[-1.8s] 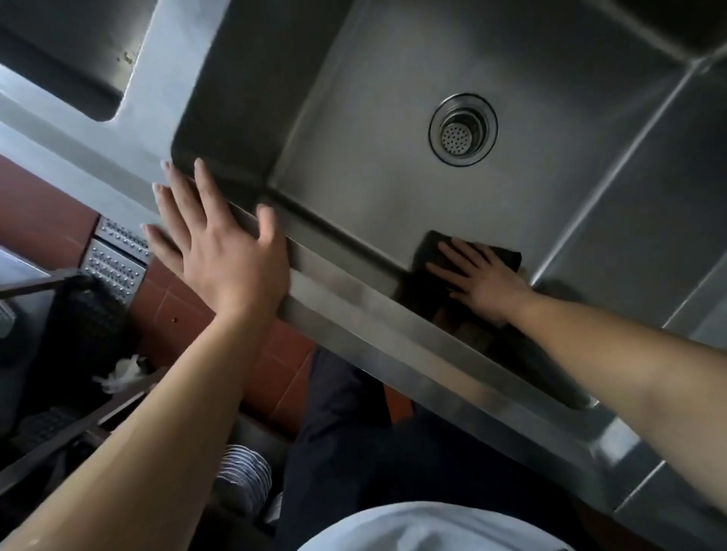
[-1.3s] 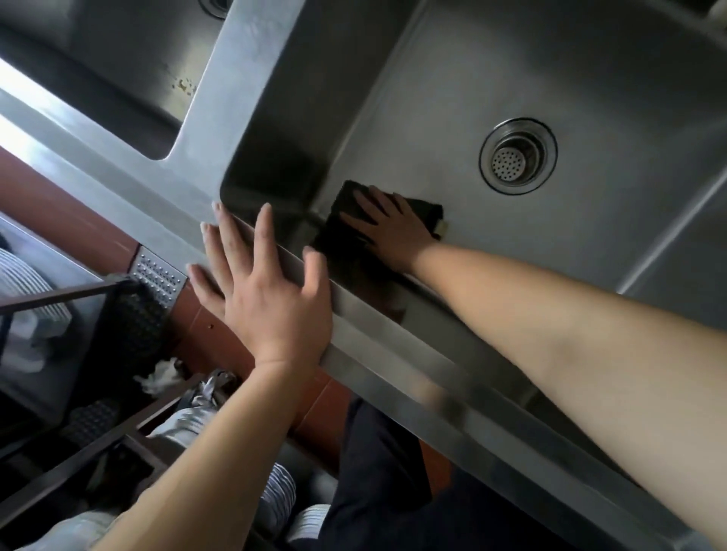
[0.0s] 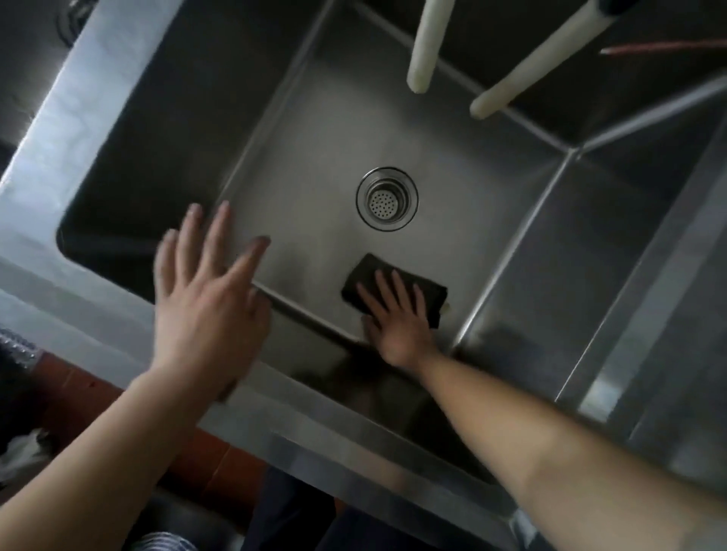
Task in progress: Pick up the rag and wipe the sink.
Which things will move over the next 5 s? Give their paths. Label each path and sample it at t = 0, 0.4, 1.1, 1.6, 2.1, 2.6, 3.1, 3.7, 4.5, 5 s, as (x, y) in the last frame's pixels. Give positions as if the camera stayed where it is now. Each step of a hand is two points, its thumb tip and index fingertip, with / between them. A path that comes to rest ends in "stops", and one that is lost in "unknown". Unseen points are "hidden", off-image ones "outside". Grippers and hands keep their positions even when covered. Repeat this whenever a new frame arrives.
dark grey rag with yellow lining: (394, 292) (501, 203) (310, 197) (379, 333) (409, 380) (307, 550) (366, 359) (474, 214) (443, 247) (451, 274)
left hand: (252, 291)/(252, 241) (308, 230)/(295, 202) (266, 217)/(255, 212) (272, 284)/(288, 254) (337, 449)/(363, 330) outside/(311, 513) (382, 334)/(411, 314) (489, 196)/(500, 171) (426, 281)/(462, 268) (449, 311)/(480, 283)
right hand: (372, 319)/(365, 282) (472, 188)/(503, 175) (287, 225)/(271, 195) (368, 336)/(350, 317) (433, 400)/(404, 356) outside/(354, 538) (574, 468)/(608, 432) (584, 293)/(653, 253) (591, 301)/(649, 256) (592, 302)/(651, 254)

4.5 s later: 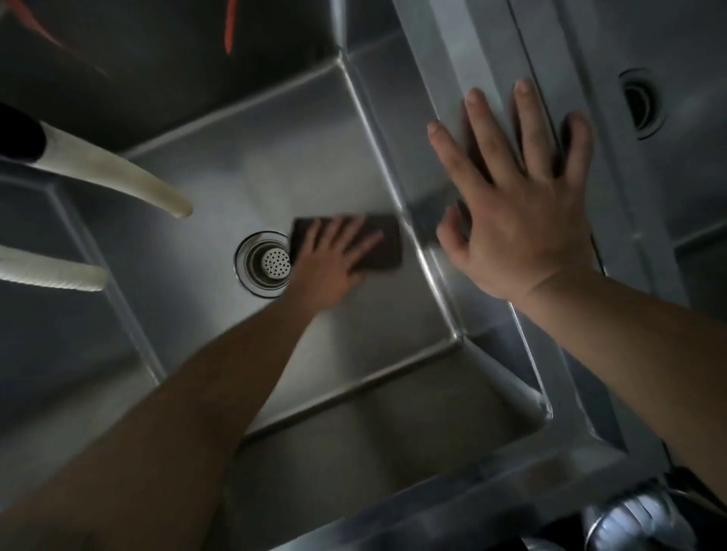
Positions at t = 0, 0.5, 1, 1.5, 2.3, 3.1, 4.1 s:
dark grey rag with yellow lining: (345, 244) (374, 255) (340, 358) (301, 447) outside outside outside
left hand: (364, 280)/(376, 241) (405, 281)/(400, 235) (345, 377)/(376, 347) (289, 443)/(322, 412) outside outside outside
right hand: (454, 206)/(449, 123) (455, 207)/(447, 120) (455, 206)/(445, 117) (446, 215)/(445, 124) outside outside outside

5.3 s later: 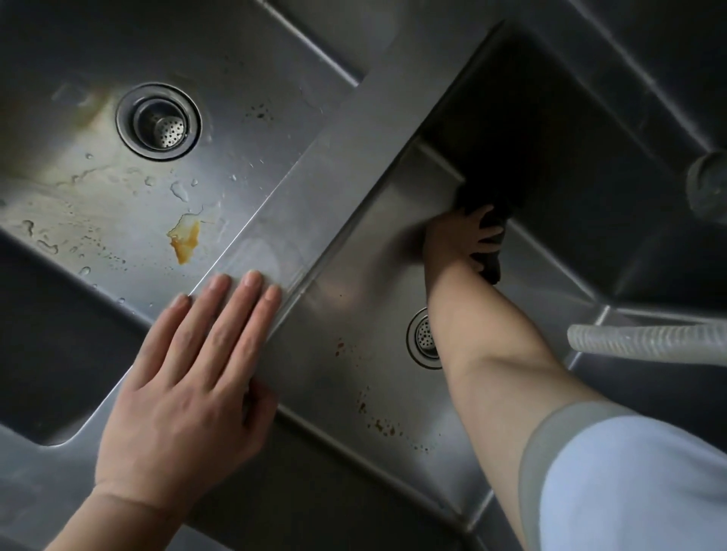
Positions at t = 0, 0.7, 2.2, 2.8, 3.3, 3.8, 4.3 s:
dark grey rag with yellow lining: (482, 229) (401, 224) (467, 467) (362, 447) (579, 347) (373, 350) (413, 448)
left hand: (250, 370)/(262, 283) (250, 375)/(262, 283) (363, 453)/(412, 388) (296, 388)/(309, 364) (317, 370)/(328, 318) (319, 350)/(334, 301) (395, 457)/(401, 424)
right hand: (467, 213)/(486, 211) (379, 234)/(381, 202) (460, 498)/(441, 478) (371, 450)/(361, 437) (574, 360)/(574, 346) (361, 388)/(345, 372) (592, 535)/(602, 500)

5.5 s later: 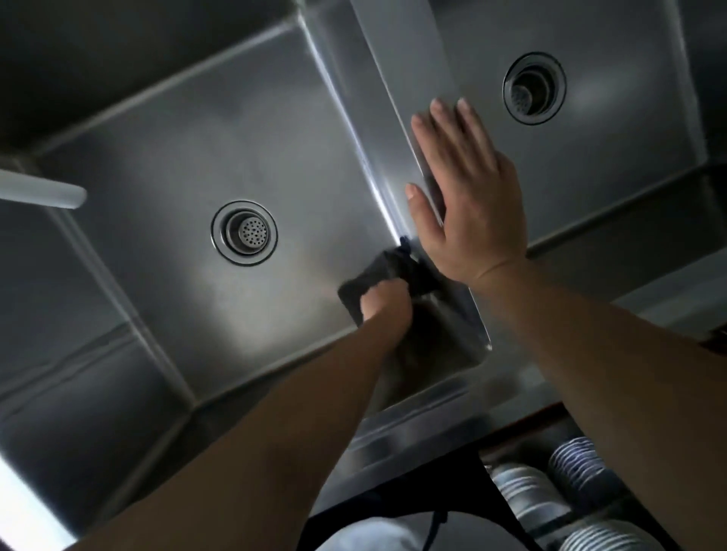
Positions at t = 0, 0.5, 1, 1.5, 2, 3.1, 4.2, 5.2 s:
dark grey rag with yellow lining: (384, 284) (401, 299) (389, 239) (405, 222) (399, 231) outside outside outside
left hand: (390, 292)/(395, 294) (407, 302)/(406, 304) (387, 246)/(383, 233) (401, 224)/(401, 206) (380, 224)/(398, 203) outside outside outside
right hand: (415, 178)/(427, 112) (427, 174)/(431, 115) (441, 164)/(458, 107) (430, 169)/(449, 111) (419, 172)/(441, 111) outside outside outside

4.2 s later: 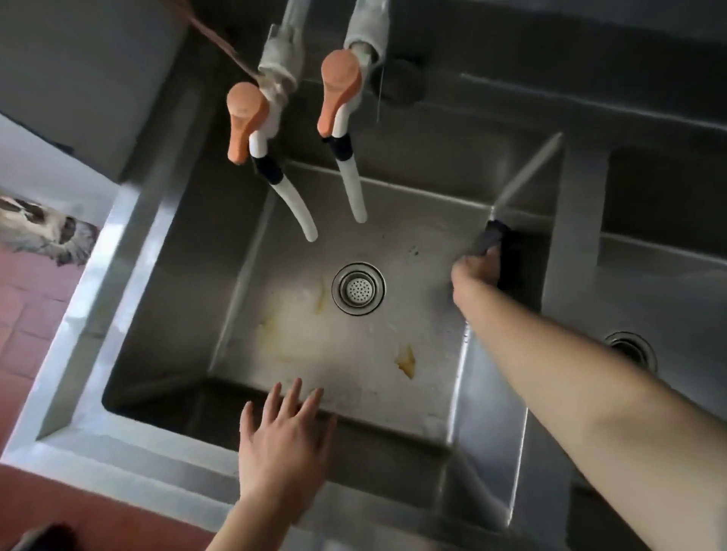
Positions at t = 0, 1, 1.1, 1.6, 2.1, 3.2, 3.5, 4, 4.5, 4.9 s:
dark grey rag with yellow lining: (492, 250) (451, 230) (448, 231) (469, 251) (445, 338) (418, 427) (361, 353) (372, 343) (422, 334) (436, 236)
left hand: (333, 418)/(318, 378) (448, 262)/(435, 234) (450, 255)/(439, 227) (471, 258)/(478, 234) (439, 340)/(447, 318) (404, 422)/(426, 416) (351, 363)/(378, 353) (361, 361)/(378, 330) (398, 306)/(416, 286) (261, 312)/(259, 288)
right hand: (472, 257)/(492, 244) (548, 211)/(573, 171) (549, 212)/(575, 170) (550, 216)/(576, 173) (551, 217)/(575, 175) (438, 333)/(449, 294) (391, 398)/(402, 369) (386, 335)/(400, 321) (408, 317)/(429, 301) (398, 223)/(424, 210)

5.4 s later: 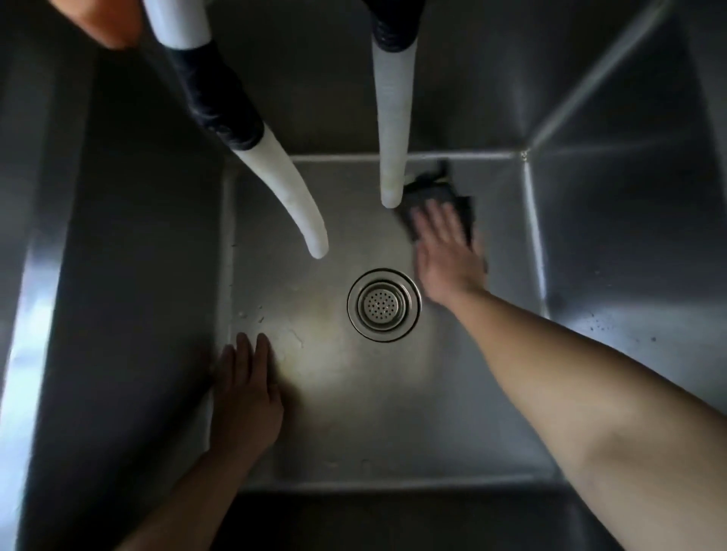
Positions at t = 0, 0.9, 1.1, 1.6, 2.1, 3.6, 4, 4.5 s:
dark grey rag with yellow lining: (437, 218) (267, 247) (270, 306) (251, 350) (305, 420) (318, 283) (328, 464) (392, 332)
left hand: (268, 386)/(256, 336) (204, 460)/(245, 385) (207, 467)/(244, 402) outside/(27, 481) outside outside outside outside
right hand: (424, 240)/(424, 207) (261, 276)/(233, 246) (284, 344)/(241, 339) (227, 361)/(250, 304) (325, 447)/(274, 410) (293, 281)/(315, 238) (329, 480)/(275, 475) (411, 356)/(357, 360)

